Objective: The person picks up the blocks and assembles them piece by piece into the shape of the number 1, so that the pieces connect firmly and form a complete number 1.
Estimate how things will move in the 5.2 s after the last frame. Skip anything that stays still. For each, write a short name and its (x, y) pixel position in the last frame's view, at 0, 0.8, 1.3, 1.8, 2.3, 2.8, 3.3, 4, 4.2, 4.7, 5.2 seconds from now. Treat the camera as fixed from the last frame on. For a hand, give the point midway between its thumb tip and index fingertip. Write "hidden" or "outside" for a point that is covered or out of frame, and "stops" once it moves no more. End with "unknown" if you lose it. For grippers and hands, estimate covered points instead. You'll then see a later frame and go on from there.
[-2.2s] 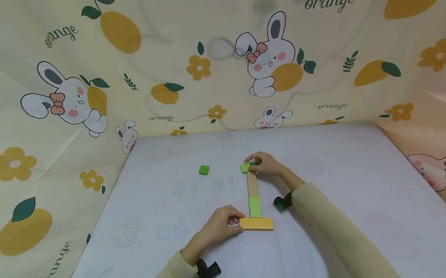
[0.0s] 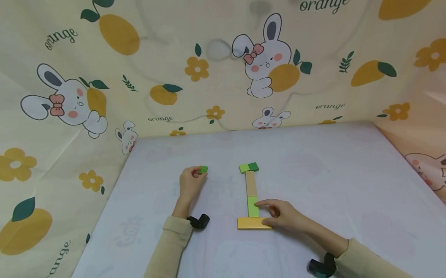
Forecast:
green square block: (203, 169) (203, 170) (203, 169) (207, 170) (213, 170) (218, 170) (223, 169) (229, 169) (231, 169) (234, 170) (236, 170)
left hand: (208, 171) (207, 171) (207, 171) (210, 172) (216, 171) (221, 171) (226, 170) (232, 170) (234, 170) (237, 172) (239, 171)

